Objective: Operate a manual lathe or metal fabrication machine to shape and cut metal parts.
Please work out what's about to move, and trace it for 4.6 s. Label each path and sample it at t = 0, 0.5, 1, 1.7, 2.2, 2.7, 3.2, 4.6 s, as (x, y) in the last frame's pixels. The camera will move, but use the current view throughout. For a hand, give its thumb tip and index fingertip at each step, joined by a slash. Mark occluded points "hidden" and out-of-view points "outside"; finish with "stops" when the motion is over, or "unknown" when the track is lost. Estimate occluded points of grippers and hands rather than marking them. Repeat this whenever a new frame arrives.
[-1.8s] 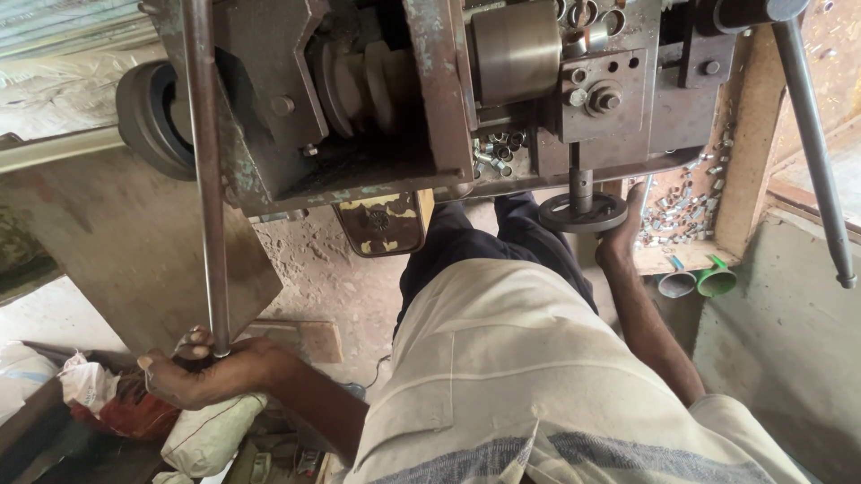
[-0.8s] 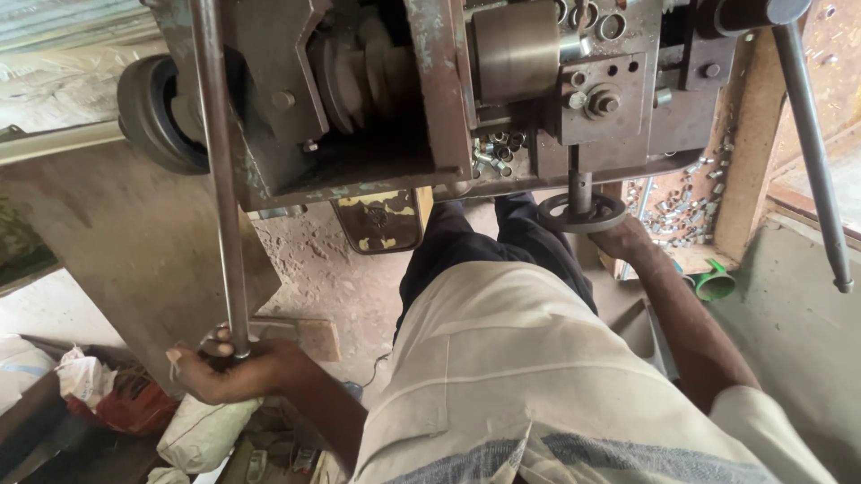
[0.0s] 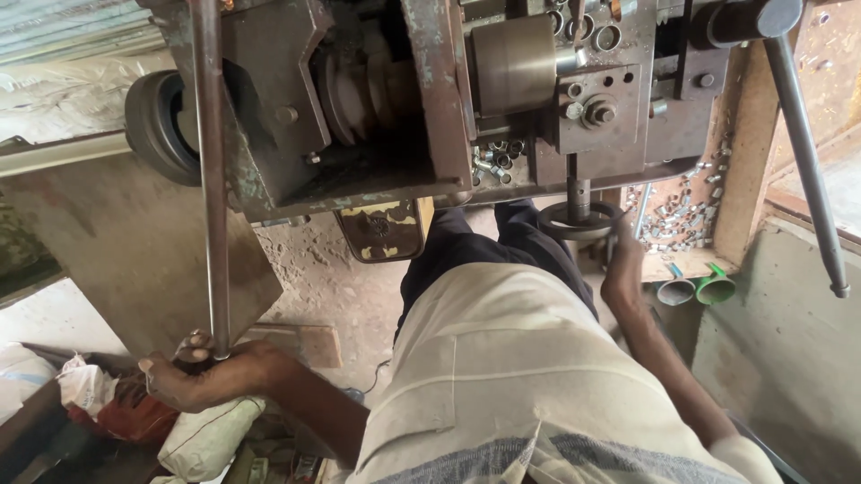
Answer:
right hand: (613, 221)/(586, 241) (642, 199)/(597, 204) (560, 228)/(551, 221) (541, 230)/(538, 234) (551, 247)/(546, 254) (644, 203)/(599, 206) (627, 217)/(590, 232) (556, 239)/(547, 254)

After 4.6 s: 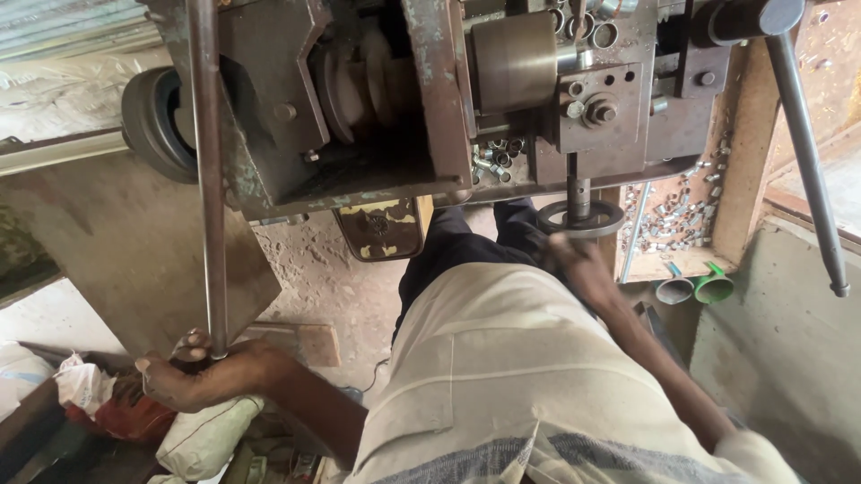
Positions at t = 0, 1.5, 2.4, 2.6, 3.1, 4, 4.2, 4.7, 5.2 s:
long chrome lever with knob: (210, 175) (195, 177) (232, 119) (254, 102) (254, 94) (242, 84) (248, 87) (261, 119) (231, 127)
round metal handwheel: (580, 218) (574, 215) (576, 187) stops
short shiny metal ring: hidden hidden hidden hidden outside (754, 111) (723, 196) (580, 361) (539, 347)
left hand: (154, 381)/(152, 352) (148, 368)/(145, 352) (268, 291)/(291, 289) (306, 266)/(317, 262) (296, 253)/(289, 241) (270, 255)/(257, 242) (276, 258)/(265, 246) (294, 313)/(267, 283) (530, 423)/(519, 369)
right hand: (556, 236)/(546, 251) (582, 253)/(571, 243) (632, 188)/(649, 189) (691, 107)/(698, 102) outside (793, 103)/(752, 114) (782, 190)/(731, 214) (597, 358)/(579, 366) (550, 358)/(542, 346)

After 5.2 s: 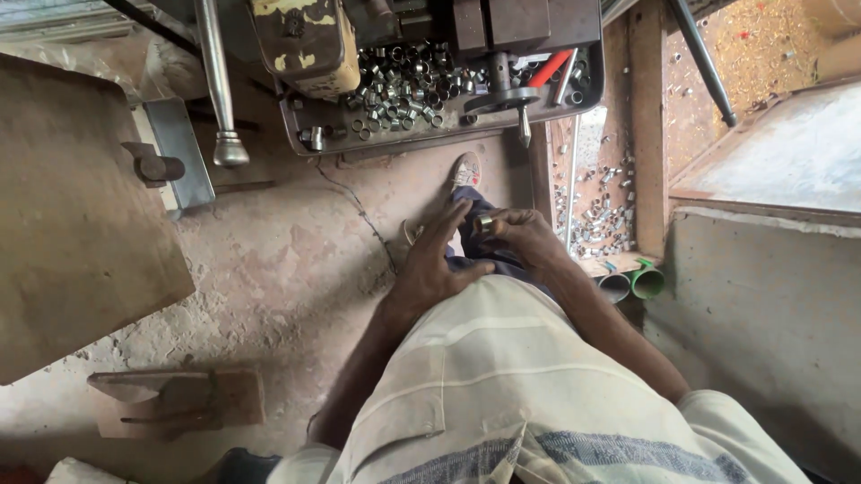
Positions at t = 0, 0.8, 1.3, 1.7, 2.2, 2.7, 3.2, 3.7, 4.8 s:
short shiny metal ring: (484, 223) (400, 193) (399, 174) (398, 135) (440, 40) outside outside outside outside
orange plastic handle: (549, 69) (549, 69) (536, 76) (527, 82) (578, 88) (531, 0) outside outside outside
left hand: (486, 269)/(464, 202) (403, 202)/(394, 190) (405, 175)/(394, 162) (393, 130)/(399, 135) (445, 47)/(434, 31) outside outside outside (484, 8)/outside
right hand: (496, 227)/(488, 227) (563, 133)/(555, 145) (521, 79)/(523, 92) (534, 72)/(529, 82) (592, 110)/(584, 106) (543, 38)/(547, 4) outside outside (523, 17)/outside

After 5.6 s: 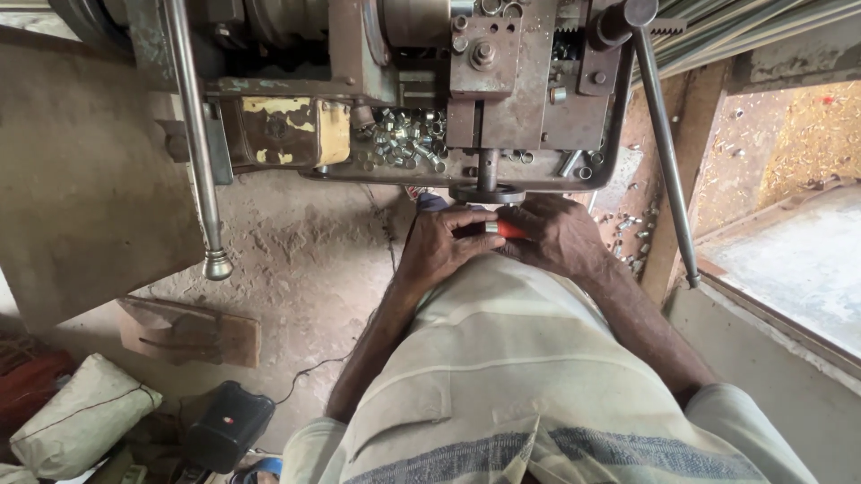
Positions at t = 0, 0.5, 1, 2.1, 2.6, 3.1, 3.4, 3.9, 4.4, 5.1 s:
dark steel feed lever: (666, 152) (666, 152) (666, 152) (666, 152) (666, 152) (666, 152) (666, 152) (666, 152) (666, 152) (676, 116)
short shiny metal ring: (492, 227) (408, 202) hidden hidden hidden hidden hidden hidden hidden hidden
orange plastic handle: (514, 230) (576, 217) (561, 229) (534, 119) stops
small metal sleeve: (558, 94) (558, 94) (558, 94) (576, 68) hidden hidden hidden hidden hidden hidden
bunch of cut metal rings: (500, 5) (500, 5) (500, 5) (500, 5) (500, 5) (500, 5) outside outside hidden hidden
left hand: (501, 246)/(493, 217) (409, 215)/(403, 198) (450, 221)/(445, 211) (389, 290)/(374, 286) (403, 289)/(388, 282) (400, 285)/(386, 279) (401, 284)/(386, 279) (400, 284)/(387, 279) (402, 289)/(388, 283) (416, 319)/(414, 315)
right hand: (505, 245)/(503, 212) (555, 232)/(575, 209) (554, 231)/(560, 217) (571, 83)/(564, 67) outside (563, 23)/outside outside outside outside (638, 87)/(644, 86)

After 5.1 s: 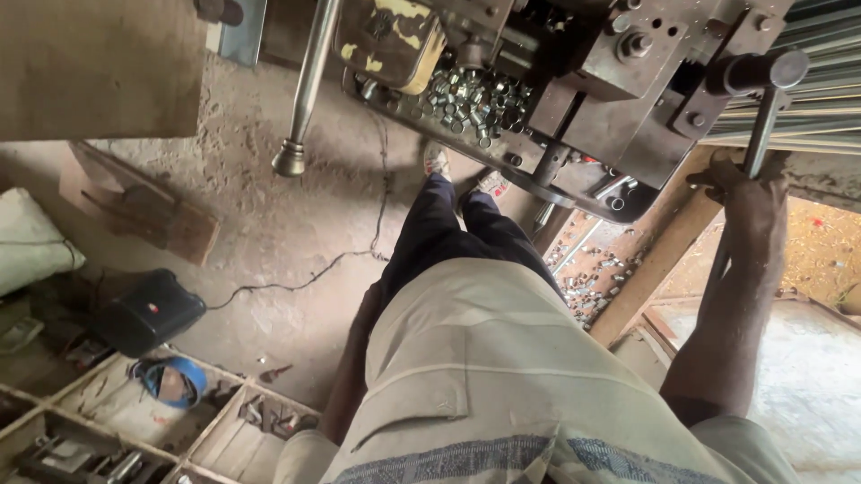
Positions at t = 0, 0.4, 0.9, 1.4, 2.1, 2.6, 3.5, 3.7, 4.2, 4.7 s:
dark steel feed lever: (740, 202) (717, 214) (726, 200) (713, 202) (693, 157) (689, 116) (614, 8) (644, 17) (667, 106) (704, 123)
left hand: (394, 285)/(393, 281) (377, 299)/(378, 293) (353, 256)/(344, 251) (337, 196)/(340, 206) (382, 161)/(358, 165) outside outside outside outside (540, 346)/(530, 311)
right hand: (720, 160)/(721, 163) (700, 156)/(696, 164) (690, 178)/(703, 187) (651, 248)/(659, 263) (617, 190)/(613, 223) (614, 157)/(606, 161) (625, 194)/(615, 209) (629, 207)/(618, 225) (601, 159)/(607, 181) (636, 181)/(643, 210)

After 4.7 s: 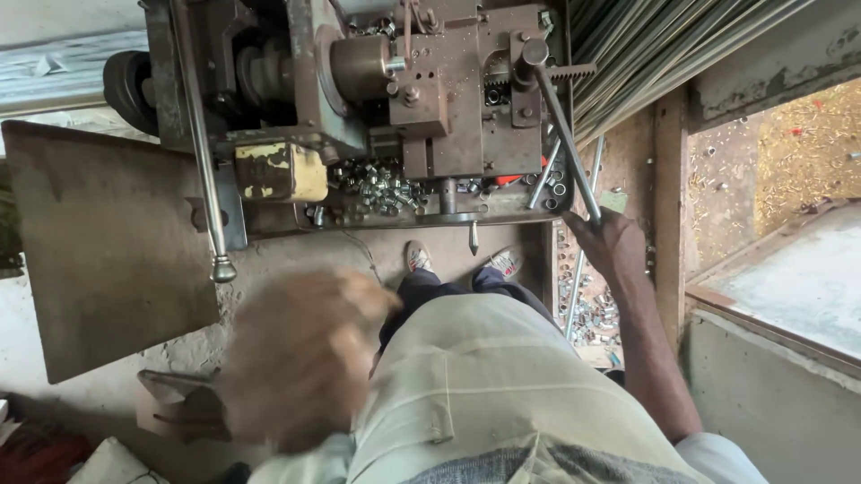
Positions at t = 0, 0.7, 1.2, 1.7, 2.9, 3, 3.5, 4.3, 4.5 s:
long chrome lever with knob: (196, 121) (194, 150) (164, 138) (164, 167) stops
round metal handwheel: (449, 218) (449, 218) (449, 218) (449, 218) (484, 262) (486, 266) (483, 260) (487, 269) (482, 262)
dark steel feed lever: (572, 159) (598, 191) (601, 186) (588, 194) (608, 193) stops
left hand: (407, 410)/(401, 390) (240, 249)/(209, 231) (210, 263)/(199, 249) (87, 314)/(110, 293) (57, 334)/(40, 341) (58, 344)/(33, 343) (52, 313)/(35, 326) (49, 317)/(46, 316) (51, 318)/(51, 315)
right hand: (565, 218)/(592, 233) (588, 234)/(600, 234) (591, 235)/(596, 228) (599, 238)/(587, 226) (486, 287)/(493, 276) (489, 278)/(497, 268) (459, 289)/(461, 297) (489, 282)/(487, 278) (454, 287)/(456, 285)

